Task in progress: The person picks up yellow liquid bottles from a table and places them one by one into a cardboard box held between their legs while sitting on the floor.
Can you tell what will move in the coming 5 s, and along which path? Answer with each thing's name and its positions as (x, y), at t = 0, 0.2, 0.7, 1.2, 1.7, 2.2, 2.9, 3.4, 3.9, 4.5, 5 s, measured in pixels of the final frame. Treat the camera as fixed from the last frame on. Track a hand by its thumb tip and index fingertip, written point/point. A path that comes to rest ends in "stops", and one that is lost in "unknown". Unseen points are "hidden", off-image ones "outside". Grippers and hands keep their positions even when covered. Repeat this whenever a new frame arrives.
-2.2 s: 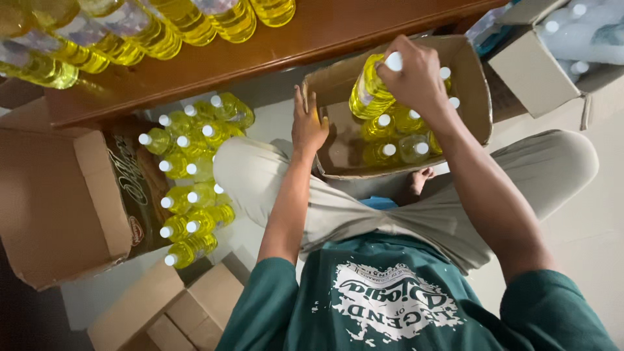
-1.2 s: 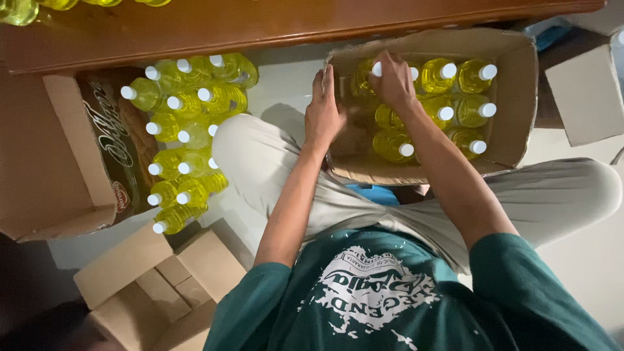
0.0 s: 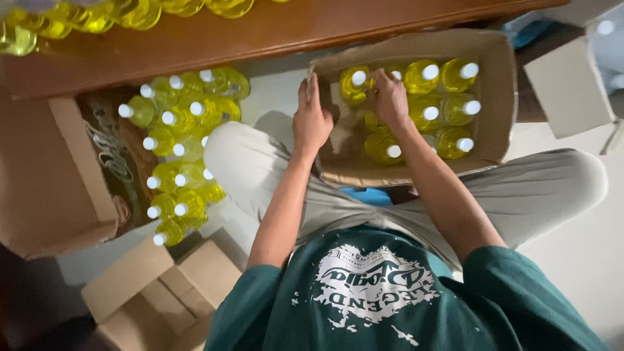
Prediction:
yellow liquid bottle: hidden hidden hidden outside outside outside outside outside (455, 72) (368, 131) (360, 121)
left hand: (322, 109)/(314, 74) (326, 111)/(316, 74) (372, 77)/(370, 69) outside outside outside outside outside (361, 67)/(370, 34) (323, 122)/(322, 82) (319, 120)/(321, 83)
right hand: (368, 90)/(369, 76) (381, 82)/(380, 83) (434, 43)/(437, 43) outside outside outside outside outside outside/(497, 9) (374, 104)/(389, 102) (364, 110)/(375, 102)

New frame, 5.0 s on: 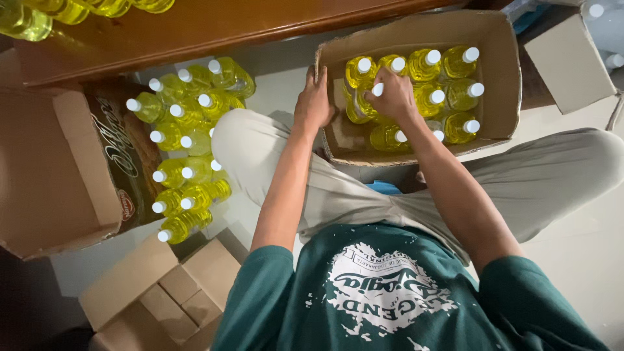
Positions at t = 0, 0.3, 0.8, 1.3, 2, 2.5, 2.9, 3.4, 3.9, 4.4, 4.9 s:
left hand: (322, 103)/(323, 66) (323, 104)/(321, 67) (319, 104)/(322, 67) (320, 100)/(324, 66) (348, 73)/(348, 54) outside outside outside outside outside outside
right hand: (367, 93)/(377, 85) (363, 96)/(372, 87) (362, 99)/(368, 92) (359, 107)/(371, 90) (403, 54)/(409, 42) outside outside outside outside outside outside

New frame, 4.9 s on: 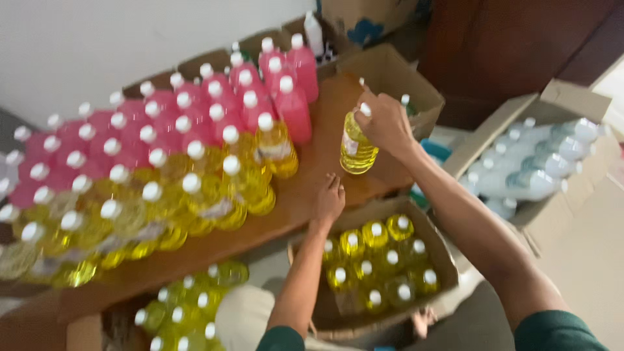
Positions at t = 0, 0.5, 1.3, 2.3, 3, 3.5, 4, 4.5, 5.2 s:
yellow liquid bottle: (359, 141) (364, 226) (340, 295) (342, 307) (340, 311) (342, 313) stops
left hand: (342, 186)/(337, 177) (315, 252)/(311, 226) (304, 303)/(300, 280) (304, 308)/(301, 280) (300, 308)/(297, 280) (299, 307)/(293, 278) (300, 306)/(294, 278) (298, 300)/(284, 273) (295, 250)/(290, 246)
right hand: (358, 111)/(362, 105) (369, 203)/(372, 197) (345, 286)/(347, 280) (348, 304)/(345, 297) (347, 310)/(332, 306) (353, 313)/(337, 311) (342, 322)/(338, 320) (342, 301)/(342, 294) (287, 177)/(278, 158)

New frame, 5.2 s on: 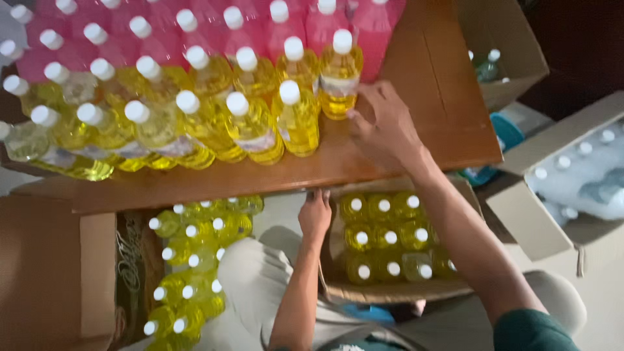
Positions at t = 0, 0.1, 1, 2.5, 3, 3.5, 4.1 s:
yellow liquid bottle: (339, 78) (339, 78) (337, 82) (370, 226) (342, 220) (332, 216) (328, 225)
left hand: (327, 194)/(320, 189) (327, 194)/(320, 189) (327, 193)/(320, 185) (321, 197)/(322, 193) (320, 194)/(323, 191) (316, 217)/(317, 202) (317, 219)/(317, 203)
right hand: (354, 118)/(352, 90) (347, 89)/(347, 52) (332, 55)/(341, 43) (386, 209)/(390, 208) (355, 211)/(358, 209) (342, 206)/(343, 204) (330, 219)/(330, 218)

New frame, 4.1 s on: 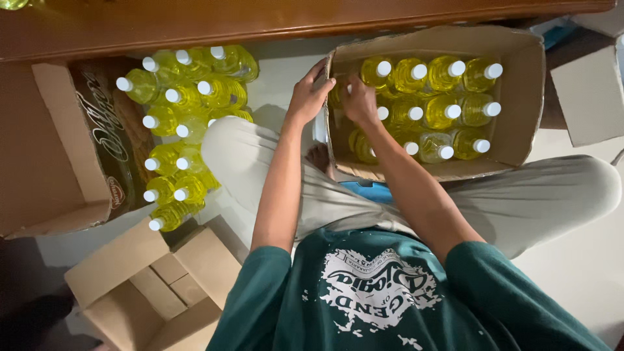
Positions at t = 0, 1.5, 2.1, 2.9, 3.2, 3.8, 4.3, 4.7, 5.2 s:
yellow liquid bottle: (341, 93) (342, 82) stops
left hand: (331, 80)/(332, 59) (336, 82)/(329, 60) (329, 77)/(329, 58) (331, 79)/(334, 87) (331, 76)/(334, 84) (336, 84)/(326, 77) (337, 78)/(324, 60) (341, 54)/(338, 36) (339, 52)/(341, 35)
right hand: (344, 84)/(344, 84) (351, 90)/(344, 69) (385, 83)/(372, 68) (359, 101)/(374, 71) (350, 106)/(361, 63) (355, 78)/(357, 69) (359, 67)/(355, 71) outside outside

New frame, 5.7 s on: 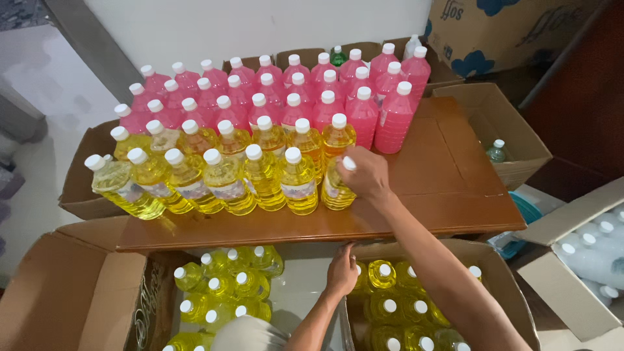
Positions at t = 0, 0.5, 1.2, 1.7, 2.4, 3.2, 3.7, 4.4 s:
yellow liquid bottle: (340, 183) (378, 217) (386, 286) (363, 300) (356, 303) stops
left hand: (354, 256)/(355, 243) (352, 258)/(352, 243) (350, 258)/(344, 250) (347, 260)/(350, 256) (346, 259)/(348, 252) (346, 259)/(346, 250) (350, 259)/(342, 249) (361, 253)/(358, 243)
right hand: (340, 159)/(347, 160) (387, 185)/(394, 187) (398, 264)/(400, 266) (373, 289)/(375, 285) (359, 308)/(358, 293) (353, 314)/(350, 289) (357, 311)/(355, 296) (370, 244)/(368, 251)

